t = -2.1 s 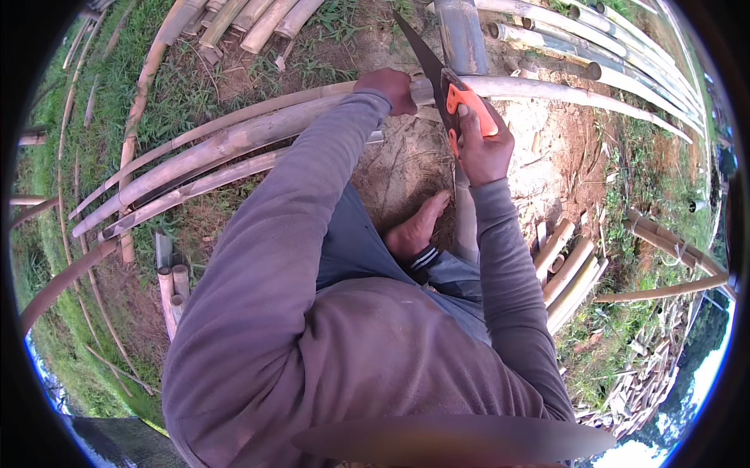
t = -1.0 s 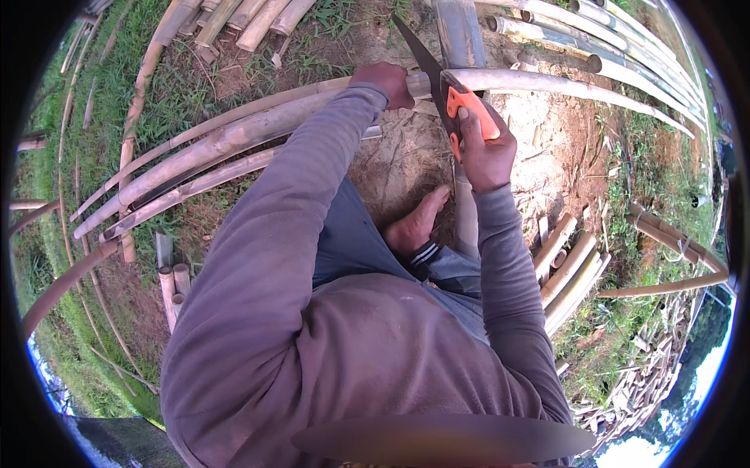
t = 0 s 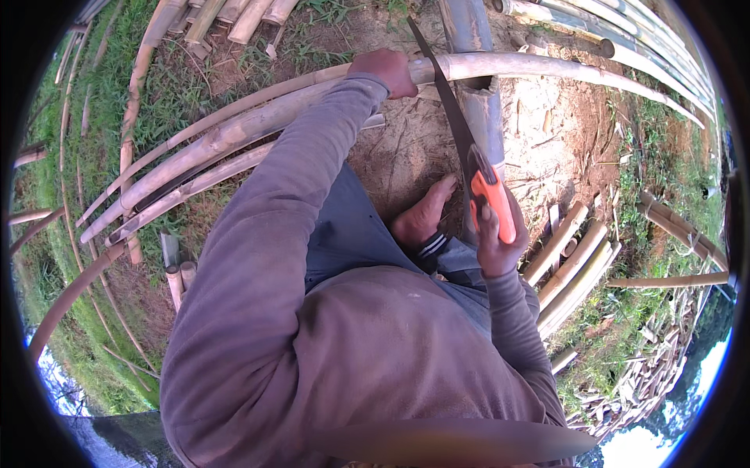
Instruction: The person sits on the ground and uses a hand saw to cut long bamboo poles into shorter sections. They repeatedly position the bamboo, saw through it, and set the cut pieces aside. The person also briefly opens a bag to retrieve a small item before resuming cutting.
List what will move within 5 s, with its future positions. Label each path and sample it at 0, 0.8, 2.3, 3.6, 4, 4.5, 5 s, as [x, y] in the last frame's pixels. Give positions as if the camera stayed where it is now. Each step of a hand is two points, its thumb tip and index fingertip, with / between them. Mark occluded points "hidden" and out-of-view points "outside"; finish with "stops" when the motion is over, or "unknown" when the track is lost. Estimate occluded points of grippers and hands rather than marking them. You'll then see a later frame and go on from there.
hand saw with orange handle: [469, 152] [456, 104] [501, 140] [485, 175] [477, 156] [483, 175] [482, 179]
thick pale bamboo pole: [260, 121] [257, 129] [249, 109] [256, 134] stops
left hand: [406, 90]/[395, 73] [405, 93]/[396, 72] [394, 79]/[389, 53] [402, 91]/[403, 81] stops
right hand: [487, 206]/[497, 181] [468, 149]/[480, 123] [515, 214]/[523, 188] [503, 246]/[517, 214] [496, 227]/[512, 199] [502, 243]/[516, 215] [498, 254]/[515, 227]

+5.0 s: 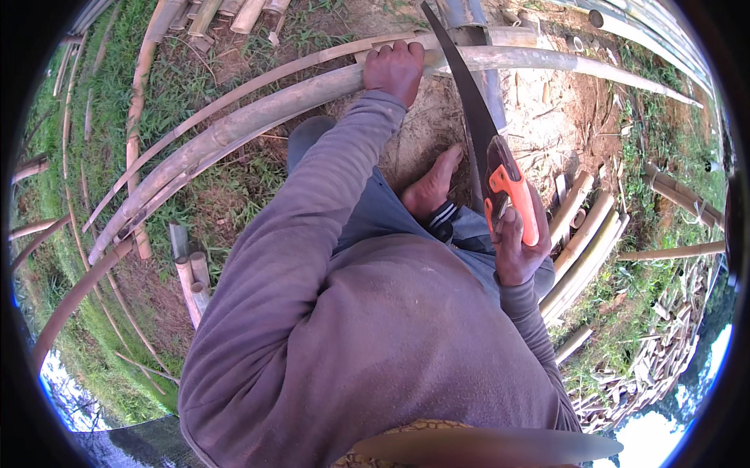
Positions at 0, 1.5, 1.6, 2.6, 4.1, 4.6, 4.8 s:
hand saw with orange handle: [487, 138] [463, 84] [463, 84] [469, 101] [455, 58] [448, 38] [480, 163]
thick pale bamboo pole: [267, 112] [257, 99] [257, 99] [253, 107] [257, 103] stops
left hand: [406, 66]/[408, 57] [420, 48]/[401, 45] [422, 46]/[401, 45] [419, 57]/[397, 48] [413, 63]/[401, 46] stops
right hand: [510, 209]/[523, 184] [476, 139]/[491, 116] [476, 138]/[492, 115] [479, 167]/[495, 141] [473, 114]/[483, 94] [467, 87]/[478, 69] [496, 223]/[509, 194]

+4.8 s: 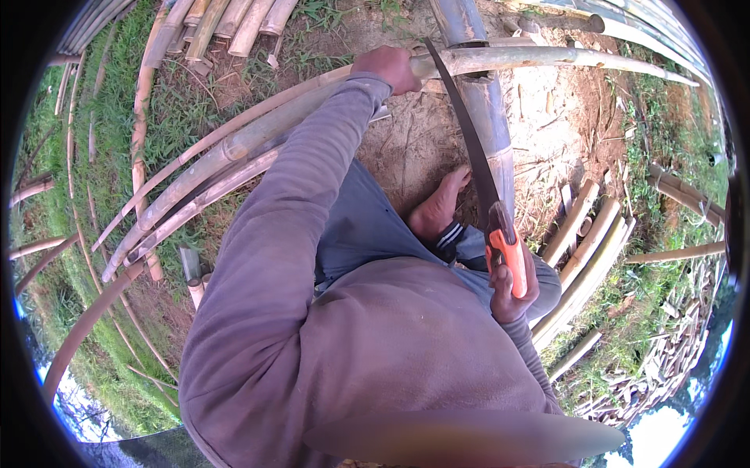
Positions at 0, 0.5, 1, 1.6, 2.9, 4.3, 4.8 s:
hand saw with orange handle: [485, 193] [476, 158] [468, 90] hidden [526, 220] stops
thick pale bamboo pole: [264, 129] [264, 129] [253, 157] [217, 213] [261, 179] [271, 16] outside
left hand: [413, 85]/[402, 68] [414, 86]/[401, 68] [405, 120]/[395, 96] [433, 179]/[425, 137] [358, 171]/[341, 133] [211, 188]/[228, 185] [284, 17]/[256, 21]
right hand: [502, 249]/[514, 219] [494, 217]/[507, 189] [498, 141]/[506, 118] [482, 187]/[504, 156] [483, 103]/[462, 104] outside [451, 232]/[458, 216]

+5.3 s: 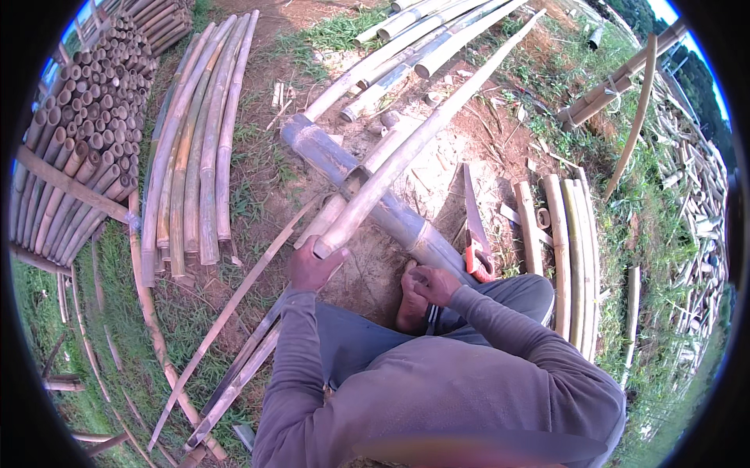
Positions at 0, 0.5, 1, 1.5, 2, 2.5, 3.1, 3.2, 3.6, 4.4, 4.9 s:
long pale bamboo pole section: [422, 135] [293, 262] [279, 274] [255, 297] [253, 303] [259, 297] [280, 265] [280, 265] [311, 224] [271, 278] [274, 275]
thin bamboo strip: [244, 287] [244, 287] [244, 287] [228, 312] [210, 319] [233, 321] [262, 315] [267, 312] [266, 303] [243, 324] [246, 321]
left hand: [343, 255]/[323, 242] [193, 439]/[193, 423] [181, 384]/[190, 383] [215, 335]/[216, 353] [208, 351]/[214, 351] [197, 372]/[198, 366] [217, 362]/[219, 366] [223, 346]/[212, 357] [312, 259]/[296, 246] [293, 287]/[282, 274] [301, 282]/[290, 268]
right hand: [412, 284]/[414, 272] [325, 202]/[312, 218] [376, 260]/[375, 243] [291, 232]/[285, 213] [297, 217]/[299, 206] [354, 215]/[353, 199] [374, 209]/[372, 192] [362, 205]/[359, 186] [363, 187]/[360, 170] [354, 210]/[345, 197] [362, 207]/[352, 194]

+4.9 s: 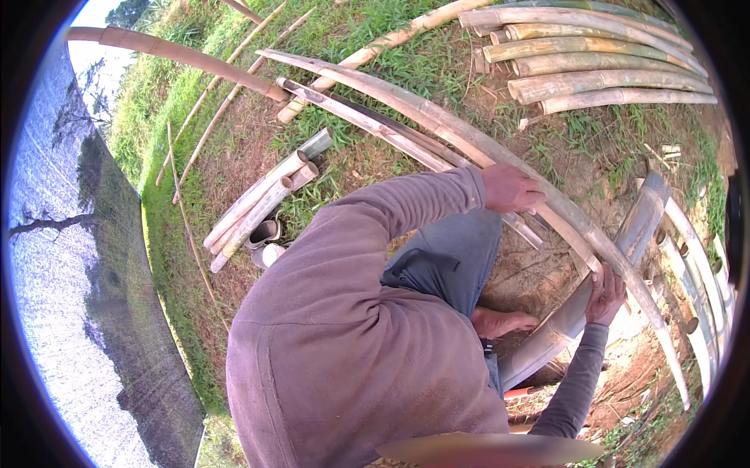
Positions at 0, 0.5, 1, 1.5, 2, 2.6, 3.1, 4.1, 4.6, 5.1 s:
hand saw with orange handle: [518, 393] [518, 393] [518, 393] [577, 397] [570, 379] [570, 369] [570, 365] [583, 406] [600, 337] [594, 314]
long pale bamboo pole section: [527, 178] [560, 203] [580, 223] [583, 222] [593, 228] [587, 226] [587, 223] [603, 244] [580, 220] [590, 231]
thin bamboo strip: [463, 140] [473, 149] [483, 145] [517, 156] [525, 161] [524, 160] [522, 158] [464, 167] stops
left hand: [528, 214]/[541, 200] [536, 203]/[549, 192] [539, 192]/[553, 183] [534, 186]/[549, 177] [539, 188]/[552, 179] [537, 188]/[550, 178] [537, 188]/[550, 178] [585, 257]/[600, 232] [569, 222]/[581, 197] [602, 238]/[593, 218]
right hand: [595, 275]/[606, 263] [604, 265]/[620, 257] [532, 374]/[538, 387] [547, 407]/[560, 409] [533, 406]/[559, 396] [530, 401]/[555, 390] [528, 399]/[553, 388] [547, 421]/[559, 419] [556, 377]/[579, 380] [551, 351]/[574, 352]

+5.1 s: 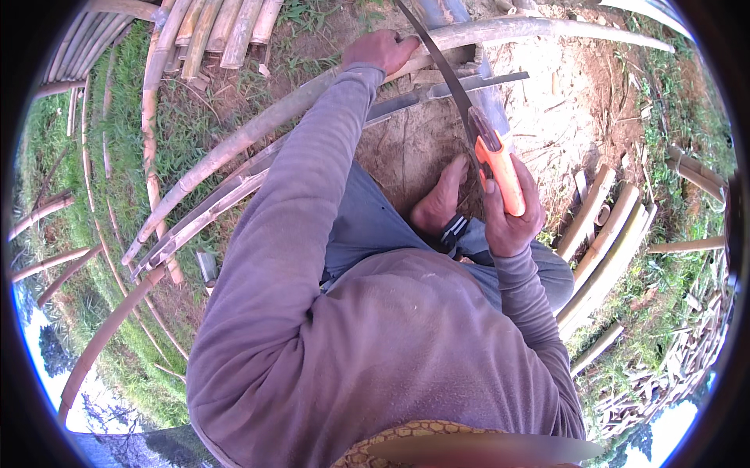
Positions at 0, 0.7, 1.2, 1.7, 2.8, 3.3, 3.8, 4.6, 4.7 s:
hand saw with orange handle: [469, 111] [461, 91] [452, 79] [455, 100] [460, 111] [450, 90] [450, 81] [446, 67] [448, 80]
long pale bamboo pole section: [404, 49] [403, 51] [397, 52] [382, 58] stops
left hand: [412, 42]/[391, 40] [416, 44]/[395, 41] [417, 44]/[397, 44] [359, 76]/[353, 59] [362, 83]/[359, 68] [364, 82]/[359, 62] [361, 85]/[355, 81] [357, 72]/[359, 58] [354, 69]/[357, 57]
right hand: [487, 180]/[508, 154] [484, 149]/[501, 124] [475, 130]/[489, 107] [482, 156]/[497, 128] [488, 162]/[497, 138] [482, 146]/[492, 122] [477, 137]/[489, 113] [468, 115]/[476, 110] [475, 142]/[481, 136]

